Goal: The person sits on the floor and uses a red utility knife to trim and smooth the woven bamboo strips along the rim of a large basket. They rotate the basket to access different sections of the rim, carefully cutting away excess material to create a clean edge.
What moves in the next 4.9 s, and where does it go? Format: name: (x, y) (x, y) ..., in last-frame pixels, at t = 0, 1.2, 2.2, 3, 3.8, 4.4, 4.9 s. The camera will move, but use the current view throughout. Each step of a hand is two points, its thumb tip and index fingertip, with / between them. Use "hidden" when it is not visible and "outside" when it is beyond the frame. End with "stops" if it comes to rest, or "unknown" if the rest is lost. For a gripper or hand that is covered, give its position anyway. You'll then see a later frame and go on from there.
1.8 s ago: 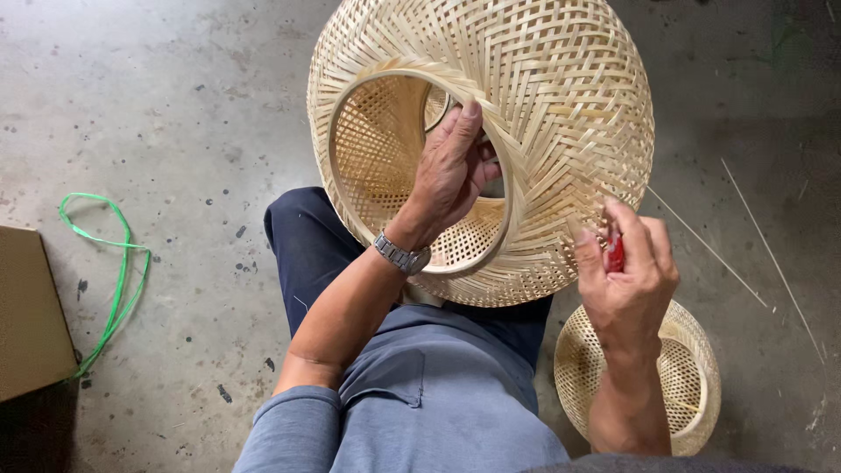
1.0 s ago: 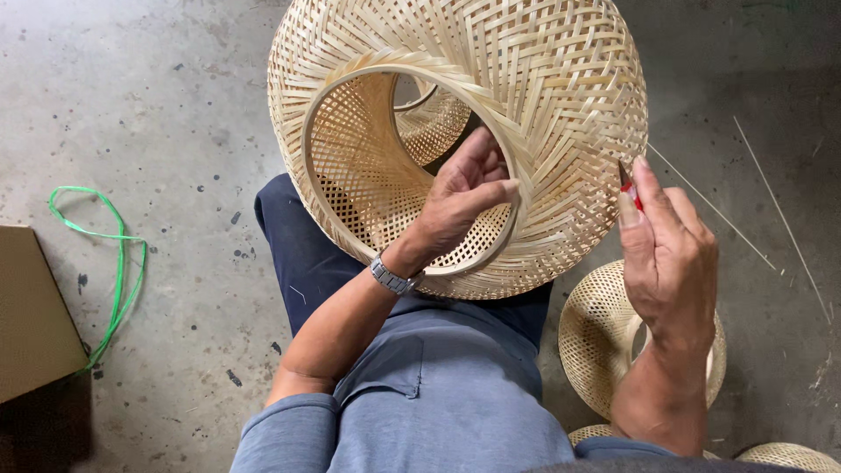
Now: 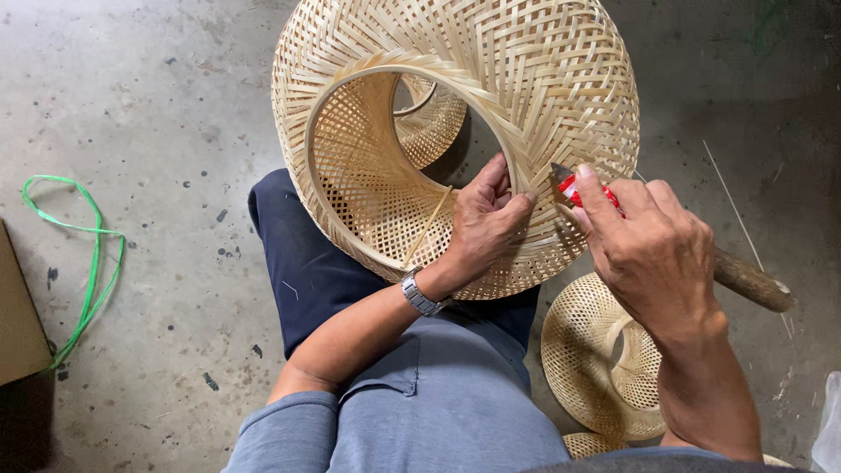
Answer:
knife with red wrap and wooden handle: (591, 197) (569, 193) (555, 172) (574, 198) (551, 209) (564, 174) (566, 168)
right hand: (575, 215)/(582, 172) (567, 212)/(566, 176) (577, 174)/(558, 172) (570, 210)/(548, 168) (550, 221)/(542, 171) (562, 193)/(582, 151) (561, 190)/(584, 145)

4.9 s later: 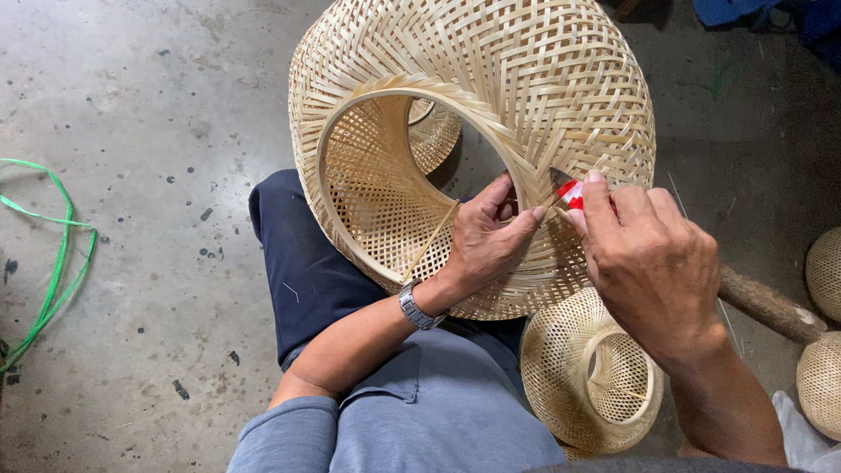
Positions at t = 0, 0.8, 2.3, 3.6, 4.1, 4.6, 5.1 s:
large woven bamboo basket: (472, 142) (467, 136) (471, 134) (465, 129) (467, 128) (467, 129) (467, 114)
knife with red wrap and wooden handle: (576, 197) (580, 191) (576, 190) (556, 183) (563, 201) (653, 201) (596, 279)
left hand: (540, 210)/(540, 177) (540, 210)/(540, 173) (543, 214)/(547, 184) (536, 200)/(539, 174) (536, 200)/(539, 173) (533, 186)/(536, 178) (531, 211)/(547, 178)
right hand: (570, 218)/(594, 177) (577, 211)/(598, 172) (577, 213)/(589, 171) (564, 195)/(585, 184) (565, 221)/(569, 179) (599, 220)/(654, 147) (554, 265)/(600, 220)

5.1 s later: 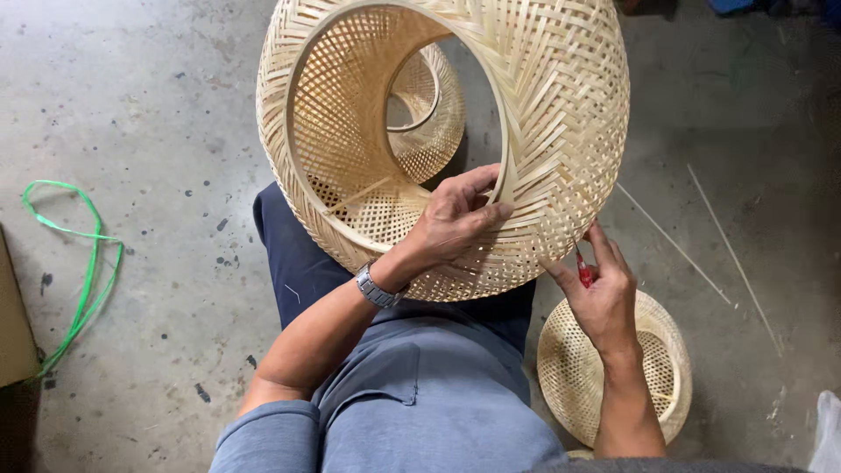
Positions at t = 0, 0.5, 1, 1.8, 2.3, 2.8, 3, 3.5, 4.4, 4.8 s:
large woven bamboo basket: (444, 116) (470, 156) stops
knife with red wrap and wooden handle: (585, 273) (616, 293) (548, 261) (574, 257) (579, 262) (560, 259) (560, 258) (556, 259) (545, 253) (544, 251)
left hand: (510, 207)/(525, 173) (507, 234)/(520, 212) (502, 242)/(519, 218) (504, 246)/(523, 223) (500, 246)/(518, 224) (500, 244)/(515, 226) (502, 242)/(518, 227) (499, 240)/(507, 231) (498, 244)/(514, 220) (497, 240)/(517, 220)
right hand: (542, 260)/(587, 213) (574, 282)/(589, 249) (543, 255)/(526, 225) (551, 254)/(540, 221) (556, 275)/(559, 221) (539, 278)/(532, 243) (539, 276)/(531, 242) (550, 278)/(531, 241) (552, 275)/(527, 234) (556, 274)/(530, 233)

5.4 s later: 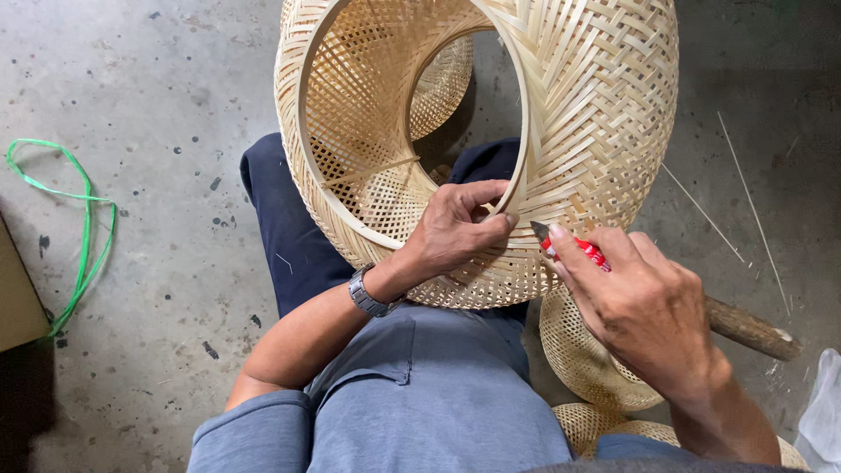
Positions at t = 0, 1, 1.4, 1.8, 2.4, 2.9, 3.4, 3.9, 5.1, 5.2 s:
large woven bamboo basket: (476, 121) (471, 120) (472, 119) (474, 118) (473, 115) (475, 117) (477, 118) (482, 119) (461, 55) (455, 66)
knife with red wrap and wooden handle: (585, 251) (568, 236) (545, 233) (537, 225) (587, 231) (654, 231) (577, 254) (666, 202) (619, 192) (617, 195)
left hand: (512, 219)/(533, 199) (513, 215)/(528, 202) (507, 223)/(527, 203) (513, 222)/(529, 200) (515, 214)/(529, 201) (516, 204)/(527, 200) (520, 215)/(534, 189) (506, 161)/(528, 136) outside/(515, 26) outside/(509, 20)
right hand: (556, 271)/(554, 234) (545, 237)/(532, 203) (533, 247)/(525, 209) (528, 238)/(529, 210) (558, 224)/(550, 196) (607, 205)/(611, 186) (559, 254)/(556, 200) (640, 197)/(660, 139) (601, 180)/(594, 167) (603, 180)/(595, 176)

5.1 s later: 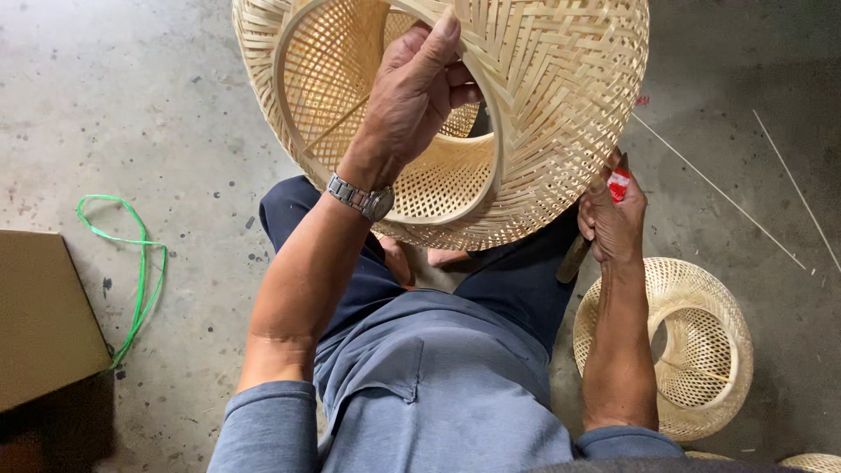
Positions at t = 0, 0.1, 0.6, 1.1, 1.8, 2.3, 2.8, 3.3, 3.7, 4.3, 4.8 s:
large woven bamboo basket: (443, 76) (439, 86) (439, 89) (458, 88) (452, 87) stops
knife with red wrap and wooden handle: (618, 187) (616, 189) (620, 186) (635, 158) (630, 125) (604, 278) (615, 254) (582, 171) stops
left hand: (441, 27)/(478, 44) (434, 23)/(472, 40) (451, 48)/(476, 40) (478, 79)/(499, 75) (520, 173)/(525, 161) (521, 162)/(521, 155) stops
right hand: (596, 176)/(591, 166) (598, 176)/(594, 174) (601, 171)/(600, 144) (588, 158)/(651, 86) (571, 134)/(649, 52) (631, 245)/(578, 238) (625, 246)/(617, 216) (575, 190)/(583, 159) (564, 187)/(565, 154) (557, 190)/(553, 155) (562, 187)/(555, 151)

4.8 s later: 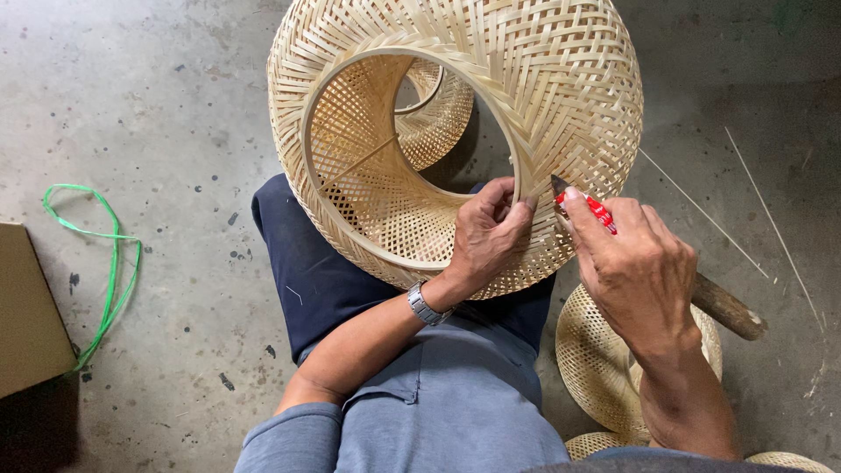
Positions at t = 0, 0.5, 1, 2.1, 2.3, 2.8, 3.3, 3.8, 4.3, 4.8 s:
knife with red wrap and wooden handle: (595, 212) (587, 214) (569, 202) (548, 197) (550, 192) (553, 197) (553, 194) (558, 197) (565, 200) (555, 214)
left hand: (530, 201)/(532, 187) (530, 203)/(533, 188) (527, 201)/(535, 183) (526, 190)/(530, 178) (526, 191)/(526, 178) (519, 189)/(525, 185) (518, 191)/(521, 190) (517, 194)/(516, 196) (518, 195)/(519, 195) (510, 195)/(515, 176)
right hand: (572, 229)/(568, 194) (563, 231)/(560, 199) (554, 224)/(550, 198) (553, 214)/(544, 186) (554, 211)/(546, 188) (558, 216)/(548, 192) (561, 219)/(550, 192) (556, 227)/(550, 198) (559, 226)/(544, 192) (545, 228)/(536, 187)

